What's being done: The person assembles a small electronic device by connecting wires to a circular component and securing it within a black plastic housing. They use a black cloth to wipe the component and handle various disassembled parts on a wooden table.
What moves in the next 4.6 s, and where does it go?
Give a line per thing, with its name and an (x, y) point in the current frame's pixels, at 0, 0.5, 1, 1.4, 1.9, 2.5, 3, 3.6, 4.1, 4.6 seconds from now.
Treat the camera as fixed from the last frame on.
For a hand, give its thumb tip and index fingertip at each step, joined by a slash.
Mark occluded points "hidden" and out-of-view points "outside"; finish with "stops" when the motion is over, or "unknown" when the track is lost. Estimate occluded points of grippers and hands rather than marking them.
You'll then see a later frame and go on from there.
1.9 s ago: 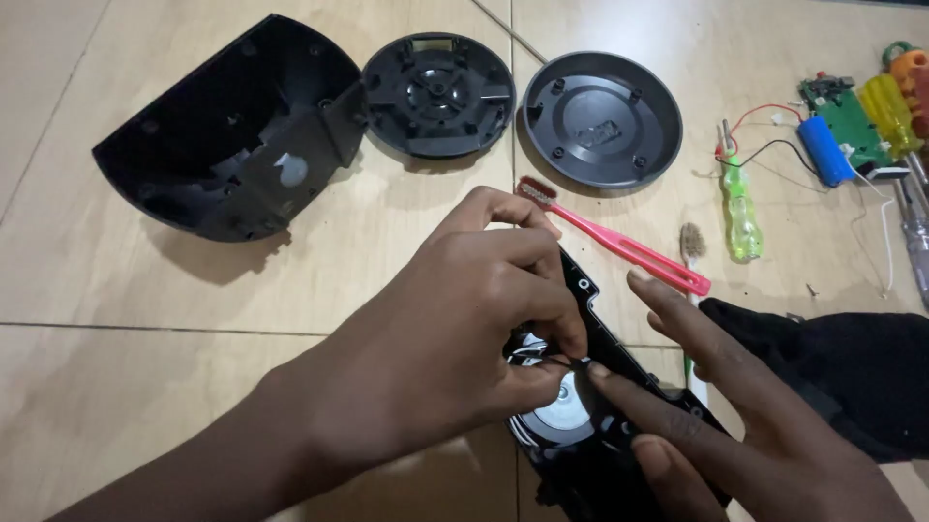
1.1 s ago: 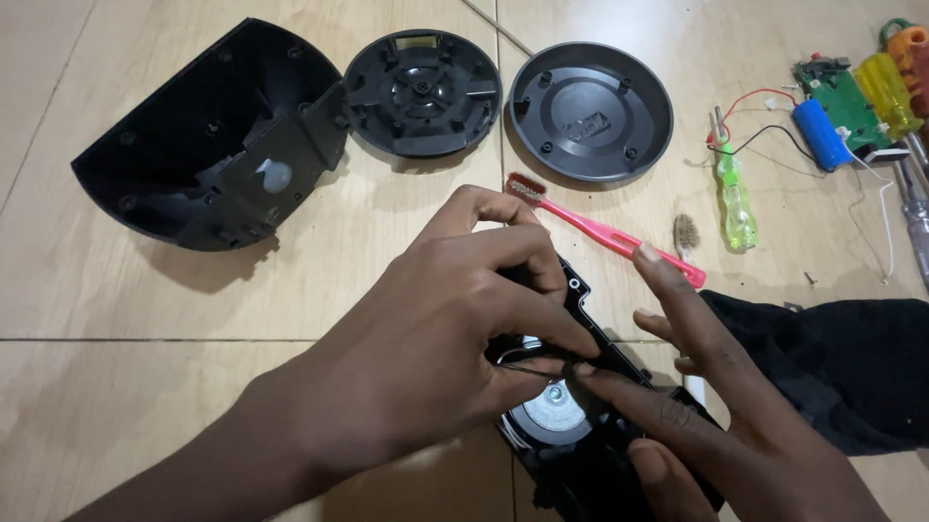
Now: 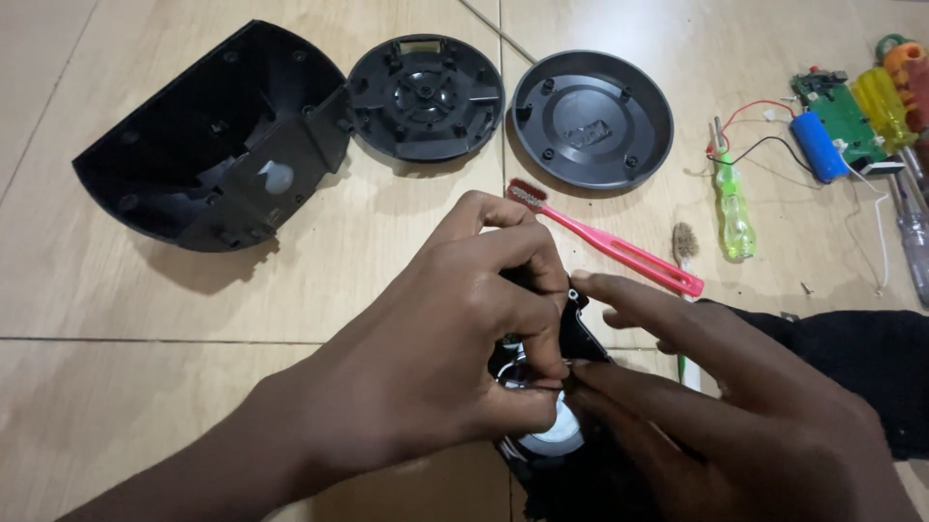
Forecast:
black plastic housing with round speaker: (578, 413) (578, 415) (580, 411) (579, 400) (576, 384) (579, 385) (573, 384) (571, 380) (574, 390) (577, 388)
left hand: (549, 392)/(547, 391) (553, 419)/(550, 402) (551, 408)/(548, 404) (552, 375)/(562, 363) (556, 334)/(556, 361) (561, 384)/(570, 380) (557, 401)/(556, 405) (570, 347)/(543, 366) (568, 349)/(572, 372) (569, 350)/(564, 346)
right hand: (601, 399)/(577, 386) (581, 384)/(578, 384) (589, 387)/(606, 395) (590, 405)/(578, 376) (592, 366)/(583, 355) (581, 357)/(582, 353) (577, 367)/(578, 368) (573, 383)/(559, 345) (582, 386)/(582, 340) (584, 383)/(582, 375)

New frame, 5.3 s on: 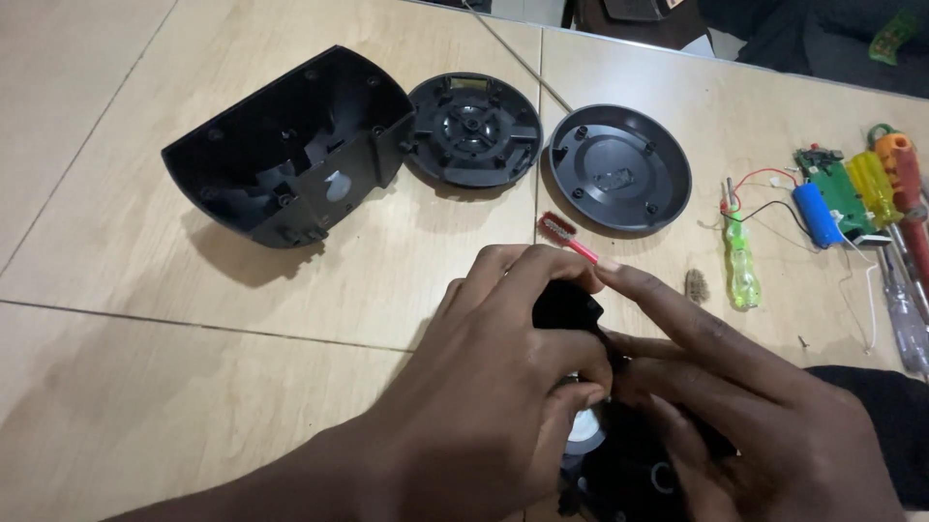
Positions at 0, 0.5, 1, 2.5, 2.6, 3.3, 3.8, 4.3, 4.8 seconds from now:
left hand: (589, 392)/(606, 384) (597, 442)/(578, 382) (581, 410)/(594, 396) (590, 429)/(565, 417) (595, 420)/(573, 416) (567, 391)/(608, 361) (577, 388)/(651, 380) (567, 408)/(585, 397) (578, 406)/(591, 390)
right hand: (653, 387)/(605, 359) (624, 396)/(613, 384) (614, 402)/(611, 383) (586, 435)/(567, 374) (601, 434)/(562, 386) (603, 382)/(615, 318) (621, 374)/(692, 410) (620, 381)/(664, 393) (636, 420)/(608, 387)

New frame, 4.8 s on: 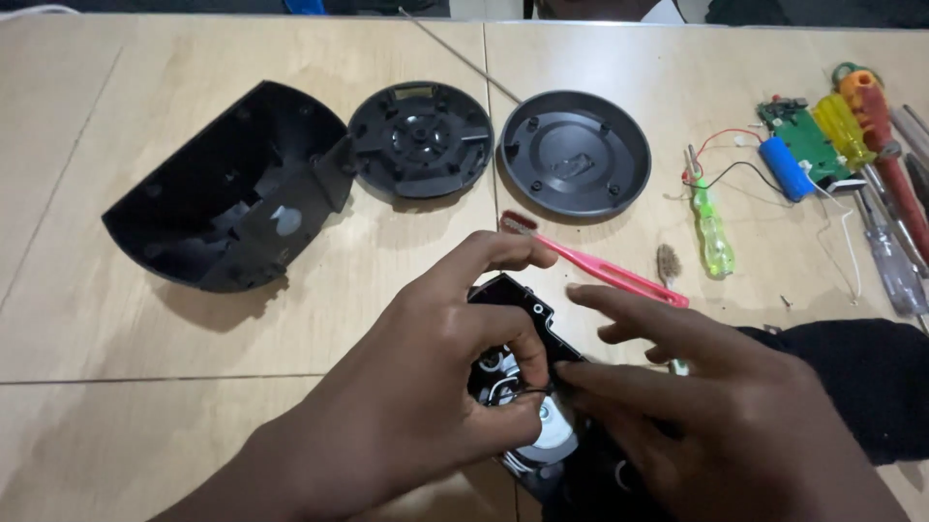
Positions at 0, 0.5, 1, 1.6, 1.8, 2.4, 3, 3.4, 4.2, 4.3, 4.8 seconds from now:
black plastic housing with round speaker: (569, 412) (575, 381) (574, 381) (551, 382) (550, 376) (547, 374) (543, 369) (543, 373) (555, 367) (553, 362) (544, 368)
left hand: (527, 404)/(535, 387) (534, 377)/(536, 368) (538, 383)/(554, 364) (505, 383)/(518, 370) (507, 366)/(508, 357) (529, 358)/(549, 303) (537, 345)/(542, 341) (532, 343)/(519, 335) (546, 346)/(550, 298) (523, 346)/(550, 298) (484, 345)/(532, 316)
right hand: (599, 408)/(565, 379) (572, 373)/(557, 339) (564, 368)/(554, 349) (549, 363)/(526, 350) (541, 359)/(522, 343) (539, 348)/(513, 334) (537, 331)/(528, 348) (530, 358)/(523, 360) (556, 341)/(517, 331) (562, 342)/(519, 334) (549, 334)/(520, 338)

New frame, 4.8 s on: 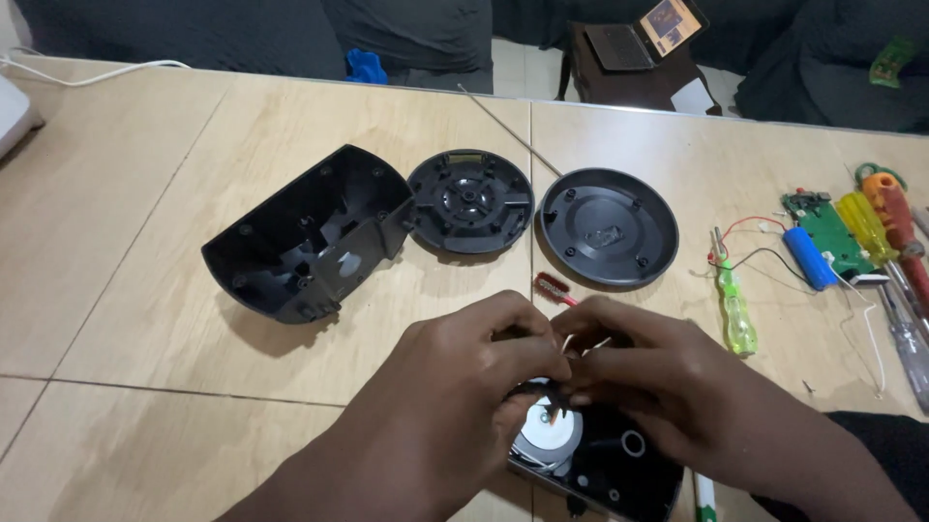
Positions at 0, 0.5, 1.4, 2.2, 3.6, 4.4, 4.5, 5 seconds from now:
black plastic housing with round speaker: (578, 423) (570, 417) (570, 424) (577, 420) (561, 417) (552, 416) (554, 417) (561, 422)
left hand: (521, 395)/(570, 373) (542, 417)/(559, 413) (583, 418)/(576, 406) (559, 376)/(548, 379) (567, 412)/(561, 356) (490, 402)/(565, 376) (514, 393)/(561, 395) (537, 413)/(548, 412)
right hand: (584, 392)/(556, 393) (596, 392)/(557, 391) (573, 414)/(557, 402) (574, 413)/(552, 384) (569, 418)/(555, 376) (573, 399)/(549, 381) (579, 397)/(551, 373) (571, 397)/(555, 363)

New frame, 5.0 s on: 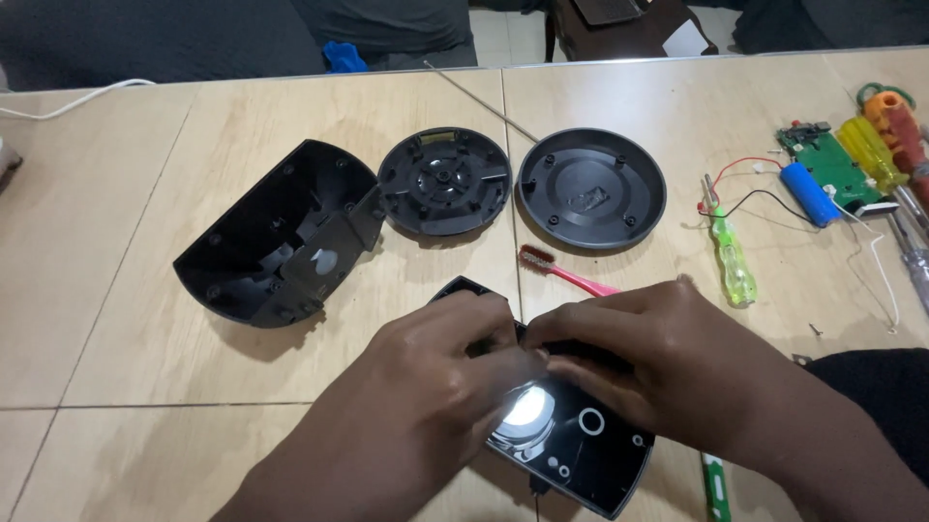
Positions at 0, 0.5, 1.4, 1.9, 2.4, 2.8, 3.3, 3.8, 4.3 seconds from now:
left hand: (512, 393)/(520, 391) (521, 392)/(507, 380) (537, 382)/(519, 395) (526, 344)/(521, 382) (518, 344)/(510, 334) (504, 363)/(531, 348) (522, 380)/(523, 361) (523, 377)/(531, 360) (521, 362)/(529, 358)
right hand: (547, 372)/(529, 340) (546, 411)/(532, 365) (547, 385)/(530, 364) (539, 407)/(539, 355) (553, 391)/(542, 371) (561, 387)/(540, 359) (555, 414)/(536, 349) (551, 376)/(546, 363) (565, 344)/(544, 341)

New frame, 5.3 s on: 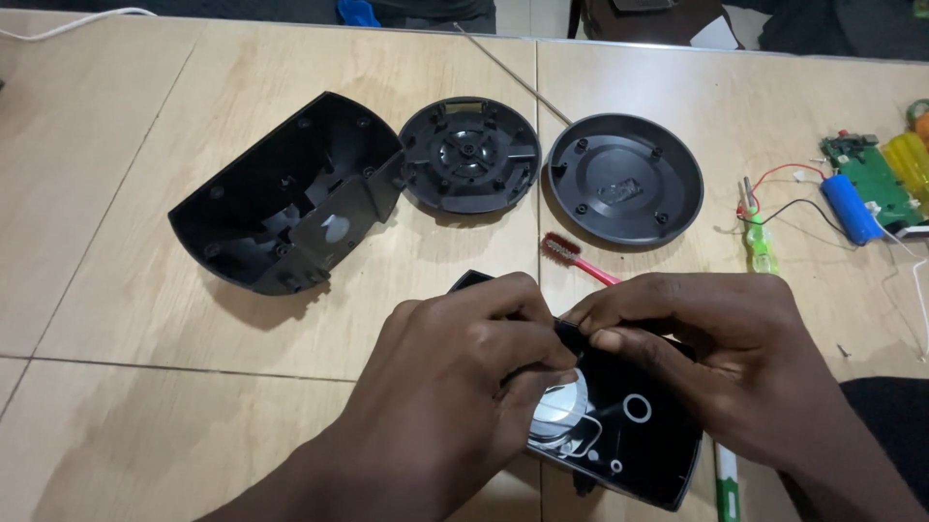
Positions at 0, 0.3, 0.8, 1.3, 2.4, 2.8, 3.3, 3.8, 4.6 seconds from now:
black plastic housing with round speaker: (581, 391) (580, 399) (591, 410) (588, 412) (585, 421) (575, 414) (569, 413) (581, 407) (581, 413)
left hand: (559, 363)/(574, 370) (548, 373)/(567, 378) (538, 394)/(560, 391) (552, 369)/(577, 350) (524, 420)/(581, 387) (556, 384)/(560, 389) (528, 390)/(577, 389) (575, 378)/(595, 365) (563, 404)/(551, 396)
right hand: (600, 338)/(585, 328) (595, 339)/(586, 329) (589, 357)/(580, 340) (600, 370)/(589, 350) (606, 439)/(581, 389) (598, 414)/(577, 374) (608, 406)/(582, 377) (605, 392)/(584, 356) (591, 413)/(599, 365)

